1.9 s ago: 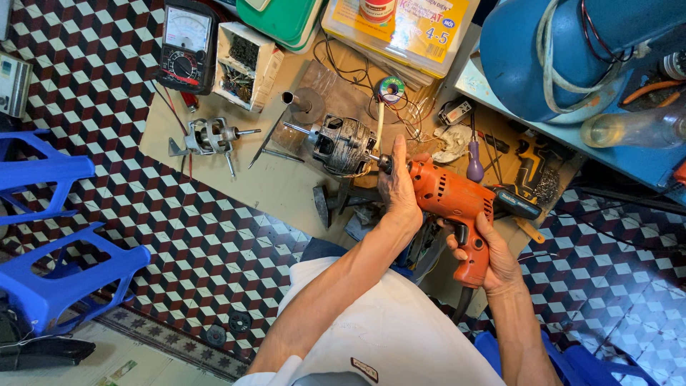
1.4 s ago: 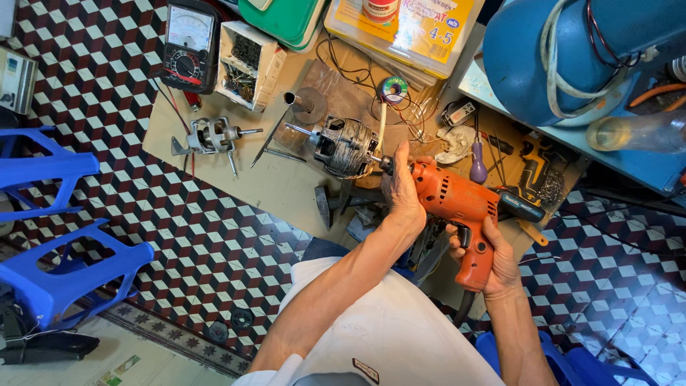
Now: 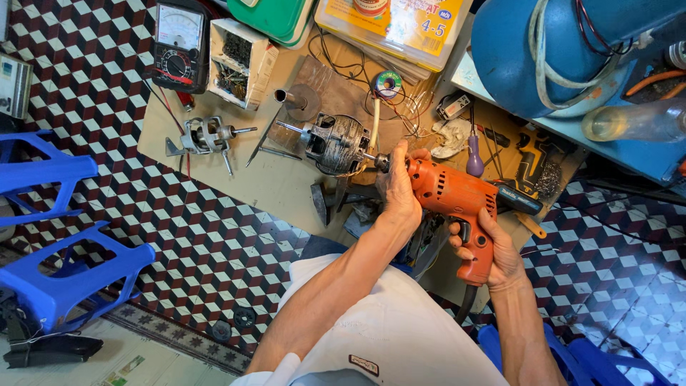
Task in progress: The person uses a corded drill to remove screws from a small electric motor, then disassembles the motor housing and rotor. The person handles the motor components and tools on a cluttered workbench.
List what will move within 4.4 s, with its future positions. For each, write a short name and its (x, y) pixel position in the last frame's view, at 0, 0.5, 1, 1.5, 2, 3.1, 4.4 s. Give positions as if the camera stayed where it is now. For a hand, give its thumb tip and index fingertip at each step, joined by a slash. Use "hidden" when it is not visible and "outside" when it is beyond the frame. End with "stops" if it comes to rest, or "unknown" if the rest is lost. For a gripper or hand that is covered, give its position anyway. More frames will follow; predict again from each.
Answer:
orange corded drill: (456, 196) (456, 197) (457, 197) (458, 198) (458, 199) (455, 202) (438, 208)
left hand: (402, 142)/(419, 153) (404, 142)/(420, 151) (405, 142)/(420, 152) (406, 142)/(421, 152) (403, 140)/(417, 152) (401, 139)/(411, 151) (402, 148)/(408, 164)
right hand: (486, 211)/(459, 206) (486, 211)/(459, 209) (487, 212)/(459, 210) (488, 214)/(460, 210) (491, 216)/(460, 212) (491, 216)/(459, 213) (474, 206)/(445, 203)

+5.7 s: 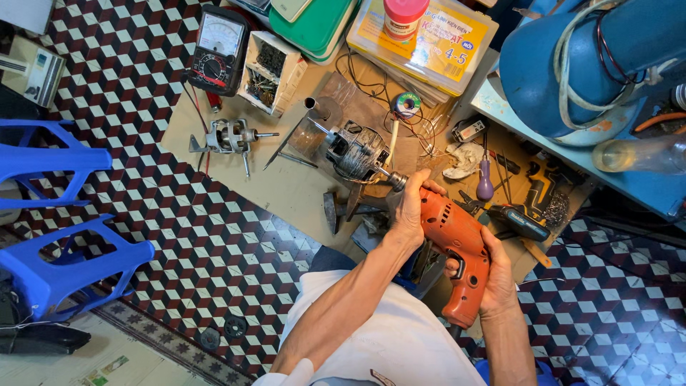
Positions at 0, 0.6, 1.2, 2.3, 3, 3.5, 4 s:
left hand: (425, 172)/(427, 185) (428, 173)/(429, 185) (427, 174)/(431, 187) (425, 171)/(434, 186) (337, 170)/(318, 163) (364, 159)/(355, 146) (356, 157)/(355, 147)

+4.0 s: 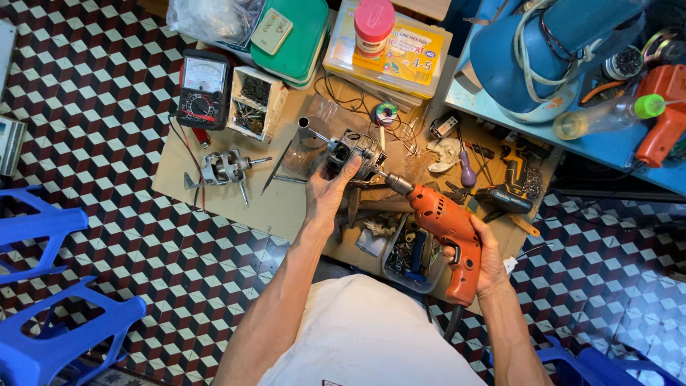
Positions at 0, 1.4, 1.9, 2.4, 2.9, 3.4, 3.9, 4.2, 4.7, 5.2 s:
left hand: (356, 161)/(350, 155) (359, 156)/(353, 151) (367, 149)/(352, 149) stops

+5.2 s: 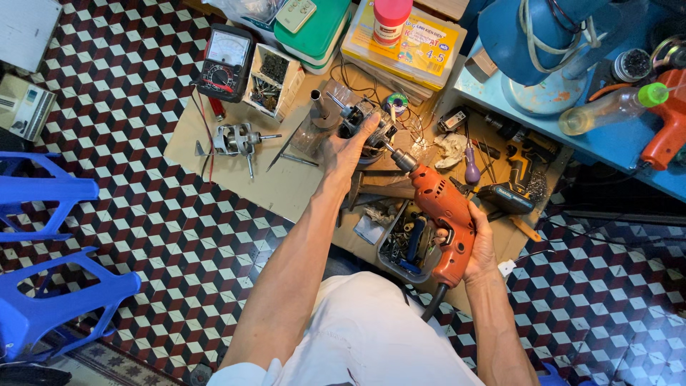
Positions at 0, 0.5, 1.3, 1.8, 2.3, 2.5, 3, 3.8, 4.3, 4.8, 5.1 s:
small electric motor with black end cap: (368, 127) (368, 126) (367, 126) (367, 126) (367, 125) (365, 125) (364, 118) (353, 121) (356, 119) stops
left hand: (376, 121)/(366, 125) (377, 121)/(364, 128) (375, 120)/(366, 127) (375, 120)/(367, 126) (374, 120)/(363, 123) (374, 119)/(362, 120) (370, 114)/(365, 116) (317, 84)/(322, 85) (319, 82)/(323, 94) (321, 84)/(322, 94) (325, 85)/(325, 95)

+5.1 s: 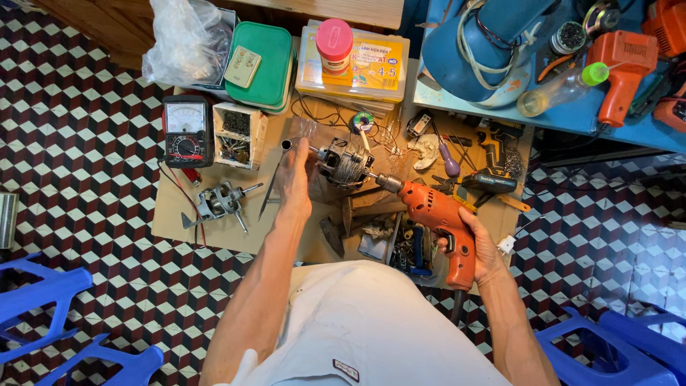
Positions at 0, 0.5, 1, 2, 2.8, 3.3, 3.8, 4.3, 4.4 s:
left hand: (307, 144)/(307, 148) (354, 164)/(329, 154) (354, 166)/(338, 159) (357, 165)/(334, 158) (358, 164)/(332, 156) (358, 165)/(320, 158) stops

